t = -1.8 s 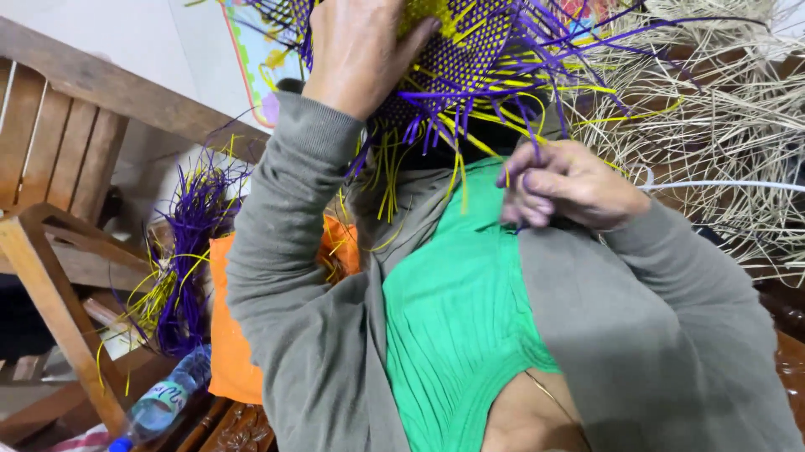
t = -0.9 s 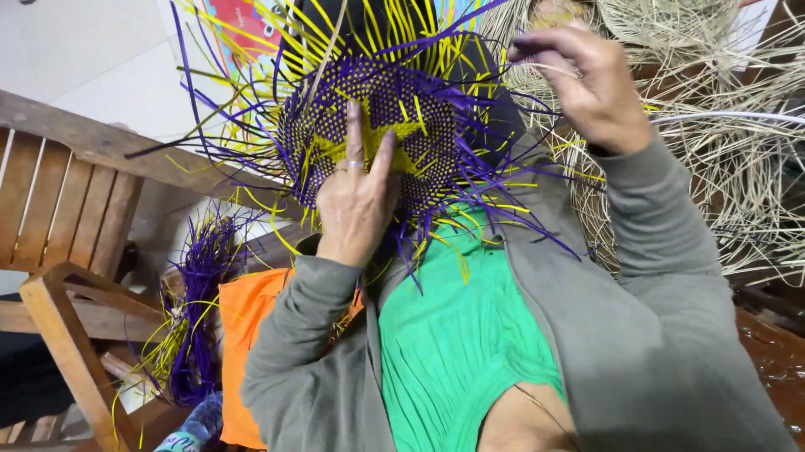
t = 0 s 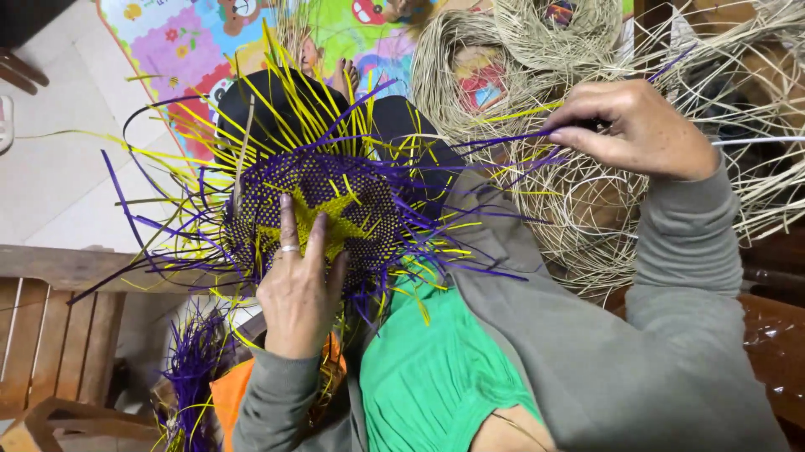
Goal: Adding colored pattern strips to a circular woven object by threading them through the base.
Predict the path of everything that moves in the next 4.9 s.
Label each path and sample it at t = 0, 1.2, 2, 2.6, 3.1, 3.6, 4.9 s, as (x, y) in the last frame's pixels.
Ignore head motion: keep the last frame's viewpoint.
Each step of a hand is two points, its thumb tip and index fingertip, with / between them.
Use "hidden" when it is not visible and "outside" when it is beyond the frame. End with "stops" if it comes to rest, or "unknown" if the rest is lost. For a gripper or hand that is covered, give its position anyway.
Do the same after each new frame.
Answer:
long purple strip with pale tip: (535, 134) (472, 202) (465, 270) (485, 217) (453, 230) (424, 252) (491, 267)
left hand: (344, 252)/(323, 215) (397, 245)/(390, 250) (432, 295)/(449, 264) (395, 270)/(400, 264) (384, 259)/(390, 254) (403, 257)/(408, 252) (411, 266)/(415, 258)
right hand: (553, 140)/(541, 128) (574, 155)/(564, 144) (495, 292)/(474, 283) (570, 163)/(575, 150) (481, 217)/(488, 213) (421, 247)/(413, 244) (448, 274)/(447, 272)

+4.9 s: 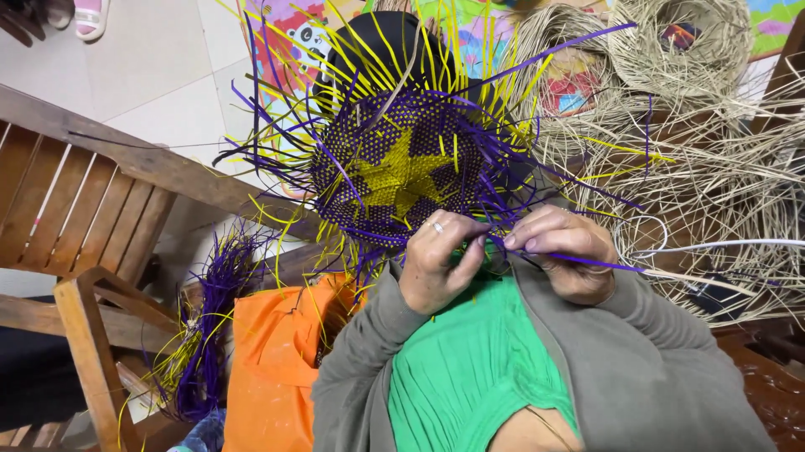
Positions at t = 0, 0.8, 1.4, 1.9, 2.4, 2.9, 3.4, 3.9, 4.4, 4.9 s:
purple and yellow circular woven piece with star: (398, 169) (398, 169) (398, 169) (398, 169) (398, 169) (398, 169) (398, 169) (404, 169) (402, 127) (426, 145)
long purple strip with pale tip: (572, 259) (607, 253) (527, 250) (547, 222) (503, 245) (528, 230) (503, 242) (507, 265) (498, 176) (490, 212)
left hand: (484, 237)/(489, 230) (485, 229)/(483, 219) (474, 258)/(477, 249) (467, 260)/(466, 263) (462, 252)/(465, 249) (423, 281)/(432, 263) (304, 222)/(304, 206) (323, 192)/(333, 210) (361, 187)/(357, 180) (408, 204)/(401, 198)
right hand: (527, 253)/(524, 251) (601, 264)/(578, 249) (492, 245)/(494, 242) (654, 226)/(607, 186) (553, 228)/(544, 191) (479, 238)/(477, 235) (448, 226)/(444, 225) (432, 231)/(432, 228) (453, 192)/(449, 188) (404, 207)/(398, 210)

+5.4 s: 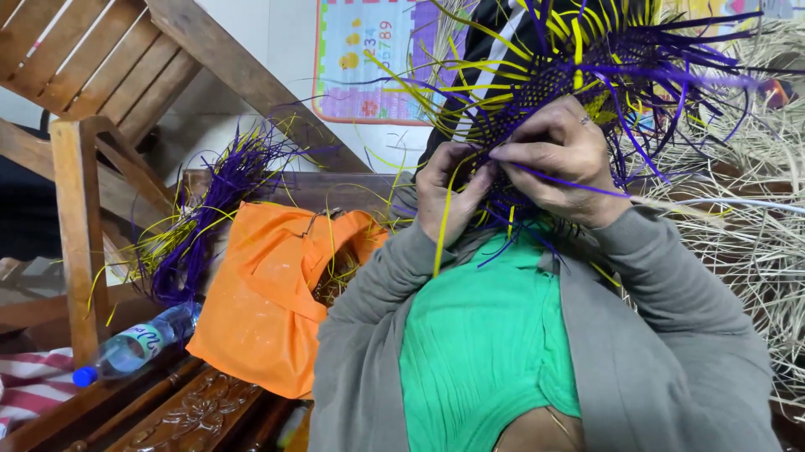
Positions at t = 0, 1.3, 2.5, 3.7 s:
long purple strip with pale tip: (591, 188) (556, 219) (556, 220) (515, 233)
right hand: (503, 156)/(496, 155) (496, 159)/(484, 152) (502, 178)/(495, 181) (501, 189)/(493, 184)

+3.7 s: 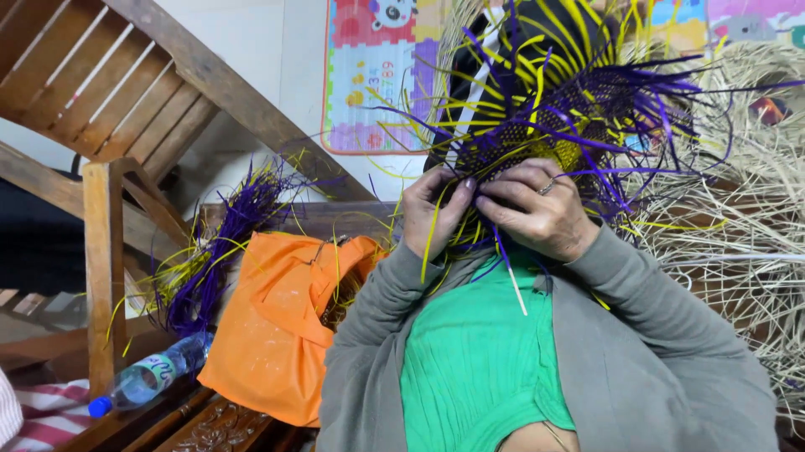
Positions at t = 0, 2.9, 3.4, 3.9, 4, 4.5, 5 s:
purple and yellow circular woven piece with star: (547, 141) (562, 162) (548, 160) (546, 157) (549, 157) (547, 156) (539, 158)
long purple strip with pale tip: (503, 251) (526, 252) (491, 245) (484, 242) stops
left hand: (470, 181)/(462, 184) (478, 190)/(475, 185) (460, 168)/(454, 172) (458, 165)/(452, 176) (458, 165)/(451, 180) (456, 164)/(446, 181) (450, 169)/(451, 173)

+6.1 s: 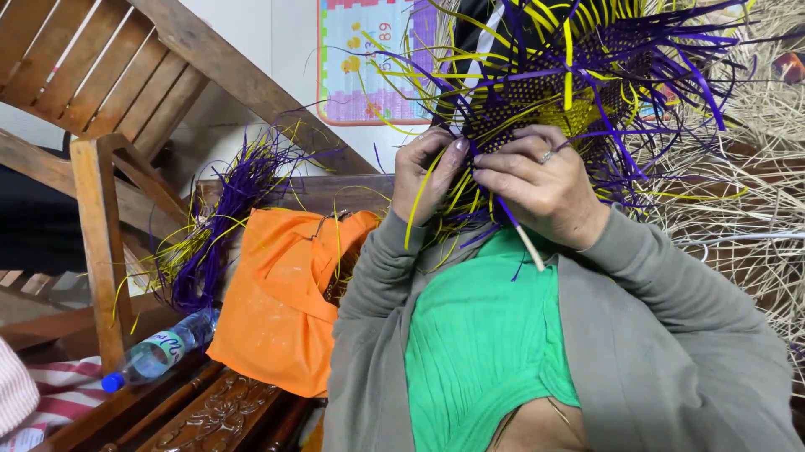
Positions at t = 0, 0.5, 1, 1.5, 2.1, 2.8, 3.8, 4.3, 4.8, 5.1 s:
long purple strip with pale tip: (509, 216) (504, 223) (507, 230) (504, 226) (496, 239) (490, 233) (494, 228) stops
left hand: (465, 142)/(462, 154) (474, 155)/(466, 157) (475, 160)/(471, 159) (469, 150)/(463, 155) (465, 150)/(462, 146) (460, 147)/(459, 148) (463, 149)/(462, 149) (460, 154)/(466, 148) (457, 147)/(466, 140) (462, 144)/(467, 142)
right hand: (488, 181)/(477, 177) (485, 154)/(475, 144) (486, 159)/(476, 150) (498, 154)/(501, 151) (471, 183)/(464, 182) (464, 179)/(461, 169) (473, 168)/(461, 159) (465, 140)/(462, 139) (477, 145)/(465, 150) (469, 165)/(464, 163)

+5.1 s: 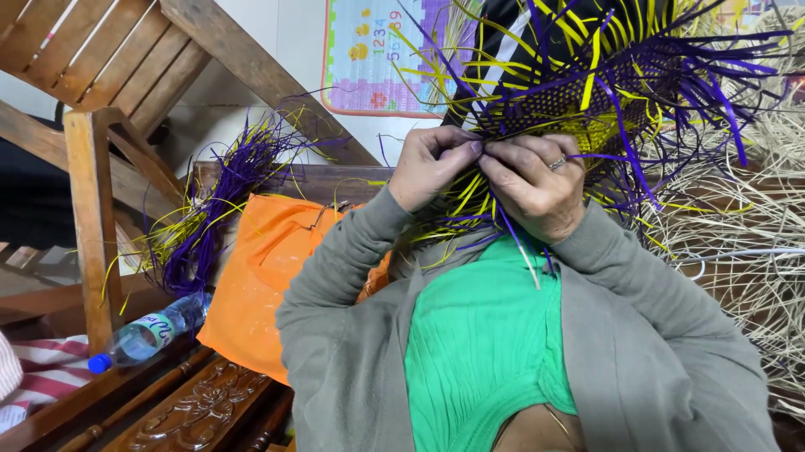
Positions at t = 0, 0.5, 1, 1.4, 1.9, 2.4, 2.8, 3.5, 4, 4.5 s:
long purple strip with pale tip: (511, 230) (511, 227) (513, 227) (512, 226) (513, 227) (516, 234) (517, 236) (518, 236) (517, 234) (509, 182)
right hand: (488, 166)/(481, 164) (492, 169)/(483, 161) (495, 165)/(481, 155) (495, 165)/(483, 156) (497, 167)/(484, 159) (492, 156)/(487, 142) (482, 159)/(481, 148) (493, 136)/(502, 144) (509, 152)/(494, 145) (499, 154)/(490, 143)

